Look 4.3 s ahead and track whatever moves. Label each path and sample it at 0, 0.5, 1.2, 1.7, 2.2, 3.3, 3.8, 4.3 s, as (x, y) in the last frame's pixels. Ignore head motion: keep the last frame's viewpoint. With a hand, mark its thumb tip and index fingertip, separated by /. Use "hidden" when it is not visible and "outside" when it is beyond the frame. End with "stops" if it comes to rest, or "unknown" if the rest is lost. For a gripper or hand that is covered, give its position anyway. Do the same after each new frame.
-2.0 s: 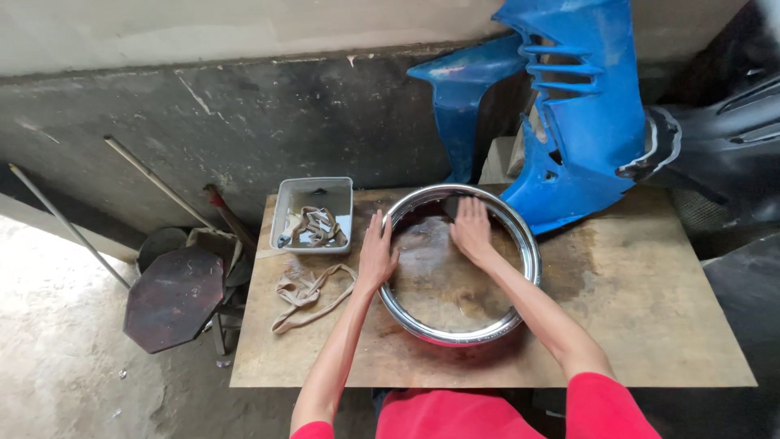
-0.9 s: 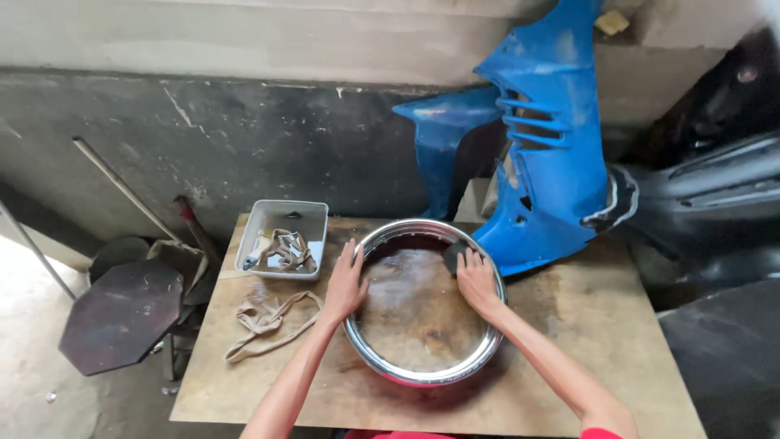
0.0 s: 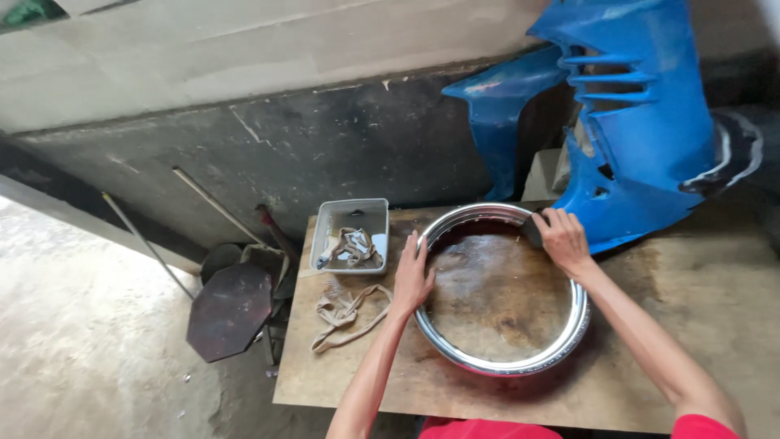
small dark sandpaper piece: (535, 228) (480, 221) (539, 244) (474, 220) (520, 227) (469, 223) (533, 234) (461, 223)
right hand: (539, 220)/(533, 216) (476, 211)/(478, 203) (547, 235)/(542, 228) (474, 217)/(473, 206) (524, 226)/(524, 217) (465, 218)/(467, 211) (532, 229)/(536, 223) (458, 221)/(458, 213)

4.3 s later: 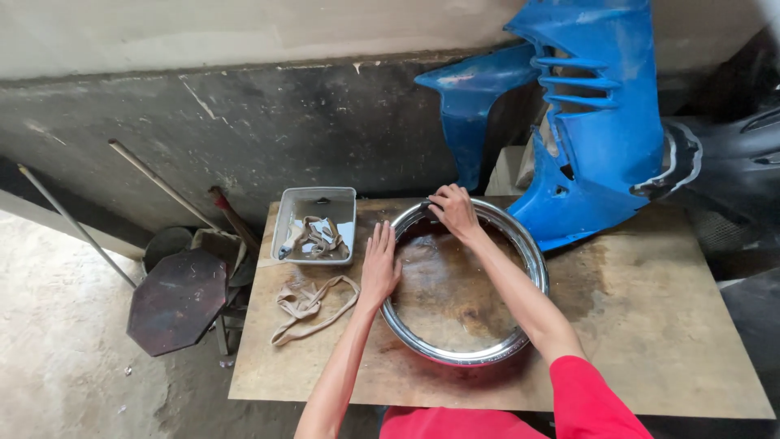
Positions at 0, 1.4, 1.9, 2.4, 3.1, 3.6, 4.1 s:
small dark sandpaper piece: (431, 209) (440, 202) (489, 213) (441, 197) (463, 201) (459, 208) (500, 208)
right hand: (429, 206)/(429, 199) (439, 203)/(440, 198) (494, 209)/(488, 205) (452, 226)/(437, 202) (468, 238)/(459, 203) (460, 242)/(453, 207) (491, 245)/(495, 210)

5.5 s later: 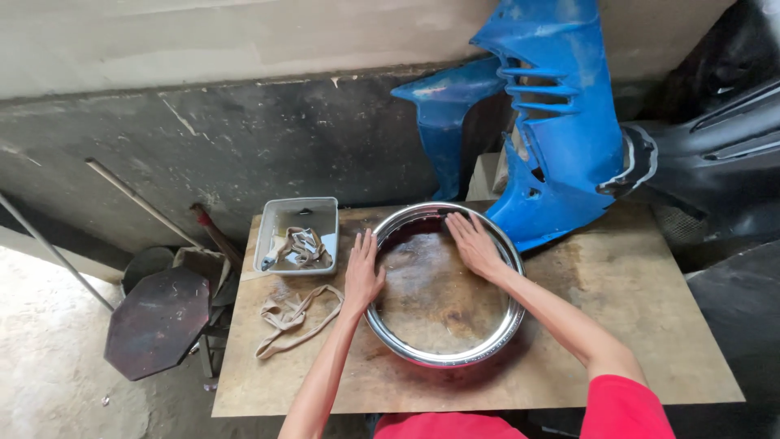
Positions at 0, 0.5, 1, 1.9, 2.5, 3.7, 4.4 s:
small dark sandpaper piece: (452, 221) (414, 226) (464, 229) (451, 222) (394, 233) (385, 244) (384, 244)
right hand: (463, 246)/(448, 218) (420, 242)/(410, 216) (461, 242)/(467, 220) (451, 240)/(451, 216) (397, 246)/(387, 229) (389, 267)/(376, 248) (390, 269)/(374, 252)

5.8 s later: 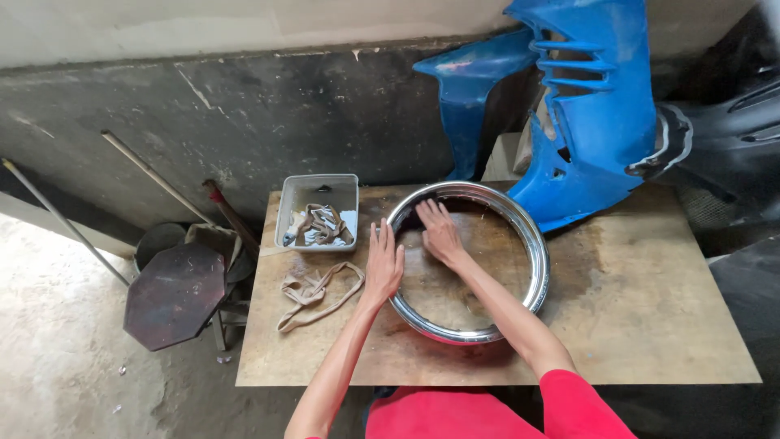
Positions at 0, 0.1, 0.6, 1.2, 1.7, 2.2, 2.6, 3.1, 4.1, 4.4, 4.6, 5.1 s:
small dark sandpaper piece: (423, 209) (417, 217) (409, 228) (415, 213) (406, 226) (474, 207) (509, 232) (514, 222) (504, 213) (459, 200) (466, 199) (512, 219)
right hand: (431, 228)/(417, 205) (423, 243)/(407, 221) (421, 247)/(402, 226) (419, 235)/(410, 211) (412, 242)/(401, 221) (476, 223)/(479, 194) (519, 240)/(516, 234) (522, 214)/(525, 206) (508, 206)/(511, 194) (458, 192)/(463, 182) (464, 193)/(469, 184) (518, 212)/(511, 212)

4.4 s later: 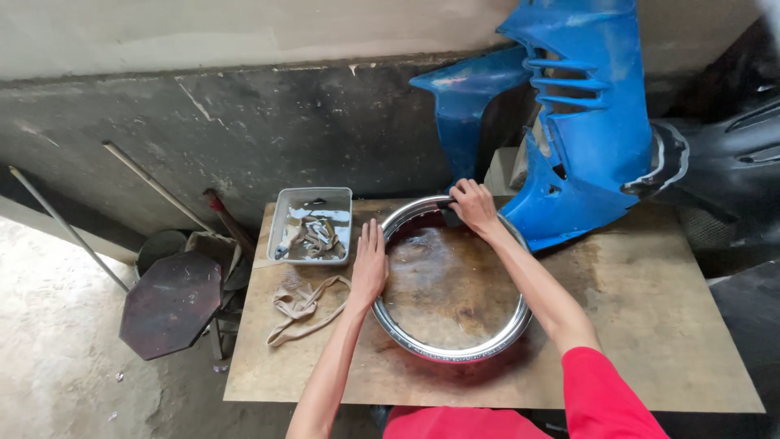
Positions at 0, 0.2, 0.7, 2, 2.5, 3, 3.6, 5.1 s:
small dark sandpaper piece: (451, 213) (458, 212) (502, 235) (495, 225) (496, 225) (438, 203) (499, 228) (448, 204)
left hand: (384, 259)/(379, 227) (385, 260)/(380, 228) (386, 264)/(378, 226) (387, 265)/(379, 226) (387, 265)/(378, 225) (395, 266)/(380, 228) stops
right hand: (451, 205)/(455, 195) (457, 207)/(462, 198) (509, 228)/(501, 227) (499, 229)/(498, 219) (496, 229)/(499, 222) (437, 204)/(436, 199) (502, 229)/(500, 222) (446, 202)/(445, 200)

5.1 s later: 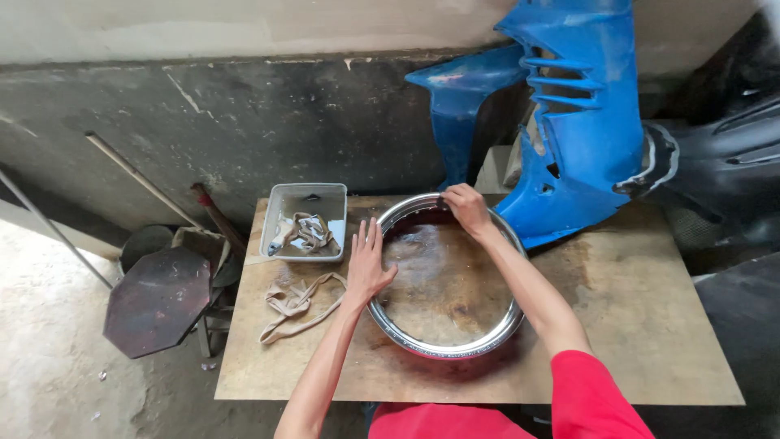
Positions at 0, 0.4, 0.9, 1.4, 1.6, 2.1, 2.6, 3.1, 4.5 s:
small dark sandpaper piece: (445, 201) (415, 194) (497, 220) (462, 206) (429, 201) (466, 206) (491, 220) (399, 213) (407, 205)
right hand: (443, 199)/(442, 197) (412, 200)/(414, 201) (497, 224)/(498, 219) (463, 207)/(463, 200) (430, 202)/(429, 198) (467, 208)/(468, 204) (491, 219)/(495, 215) (396, 213)/(400, 210) (404, 209)/(409, 204)

